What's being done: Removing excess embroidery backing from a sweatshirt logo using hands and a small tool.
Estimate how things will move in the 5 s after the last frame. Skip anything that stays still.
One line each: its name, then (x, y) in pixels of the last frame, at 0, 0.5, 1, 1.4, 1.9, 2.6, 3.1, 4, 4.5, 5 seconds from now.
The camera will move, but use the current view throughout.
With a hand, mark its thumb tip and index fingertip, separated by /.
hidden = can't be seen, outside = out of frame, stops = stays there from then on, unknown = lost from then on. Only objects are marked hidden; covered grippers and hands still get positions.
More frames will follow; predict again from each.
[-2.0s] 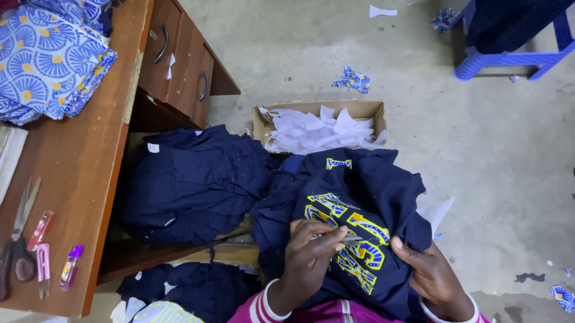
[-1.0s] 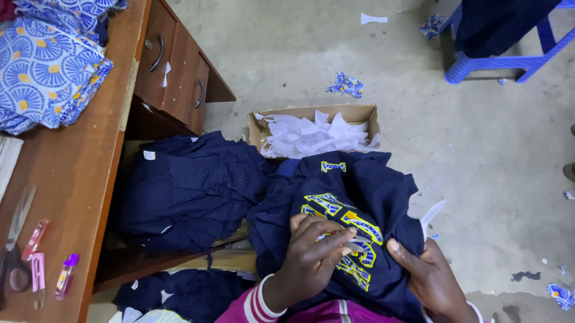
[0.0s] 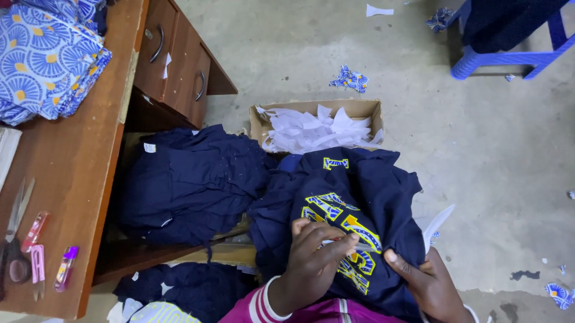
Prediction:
navy sweatshirt with yellow-edged lettering: (341, 224) (340, 224) (339, 224) (357, 221) (341, 223) (336, 221) (332, 223) (332, 222) (332, 222) (336, 228)
small metal thread snips with red grip: (349, 246) (349, 245) (348, 244) (369, 254) (360, 277) (355, 246) (359, 259) (362, 259) (364, 260) (299, 198)
left hand: (351, 245)/(355, 236) (353, 251)/(353, 235) (349, 247)/(351, 235) (370, 259)/(378, 240) (360, 285)/(374, 270) (360, 250)/(356, 228) (362, 271)/(353, 253) (365, 270)/(354, 251) (361, 270)/(353, 250) (302, 208)/(302, 191)
right hand: (386, 252)/(377, 228) (385, 253)/(375, 229) (386, 248)/(376, 227) (437, 235)/(438, 222) (419, 198)/(406, 189) (395, 210)/(371, 213) (389, 235)/(369, 235) (388, 235)/(379, 258) (391, 231)/(379, 216) (368, 244)/(360, 213)

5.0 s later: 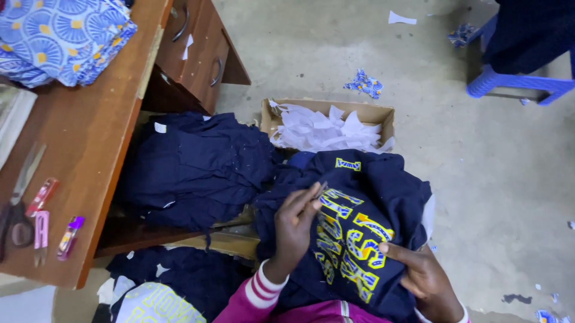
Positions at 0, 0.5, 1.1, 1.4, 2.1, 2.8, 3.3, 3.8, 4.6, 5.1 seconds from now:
navy sweatshirt with yellow-edged lettering: (349, 229) (381, 224) (371, 218) (359, 221) (359, 218) (359, 219) (356, 217) (361, 216) stops
small metal thread snips with red grip: (316, 195) (298, 228) (291, 185) (289, 184) (359, 248) (358, 246) (326, 226) (357, 253) (349, 254) (350, 248)
left hand: (318, 205)/(320, 187) (332, 244)/(325, 202) (314, 194)/(311, 197) (306, 191)/(292, 170) (358, 258)/(359, 239) (353, 251)/(356, 236) (341, 228)/(341, 206) (354, 256)/(356, 243) (351, 261)/(348, 242) (352, 255)/(345, 238)
right hand: (381, 248)/(374, 216) (431, 218)/(413, 166) (403, 253)/(390, 215) (396, 227)/(382, 211) (400, 241)/(391, 221) (406, 249)/(394, 219) (382, 238)/(383, 214) (395, 239)/(383, 224) (410, 238)/(390, 221) (408, 244)/(389, 224)

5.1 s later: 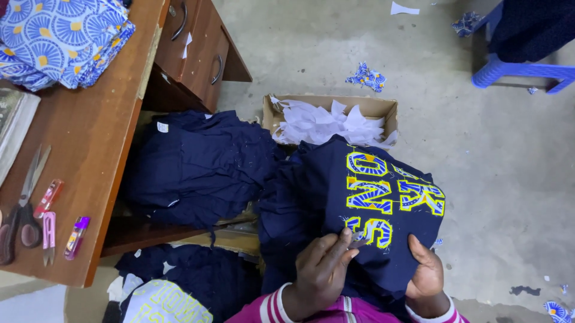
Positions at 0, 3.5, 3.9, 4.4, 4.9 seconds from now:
navy sweatshirt with yellow-edged lettering: (367, 208) hidden (358, 214) stops
small metal thread snips with red grip: (352, 242) (344, 239) (334, 238) (356, 237) (349, 233)
left hand: (355, 249)/(347, 232) (342, 243)/(341, 229) (336, 244)/(332, 222) (356, 244)/(356, 224) (349, 240)/(345, 222)

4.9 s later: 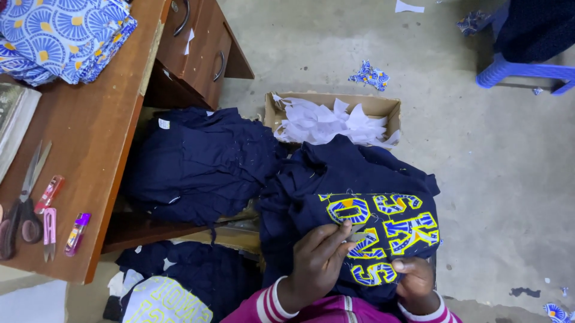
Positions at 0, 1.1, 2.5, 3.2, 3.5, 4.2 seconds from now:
right hand: (392, 261)/(384, 222) (400, 256)/(392, 222) (402, 253)/(394, 220) (400, 249)/(396, 224) (401, 251)/(398, 226) (405, 253)/(398, 224)

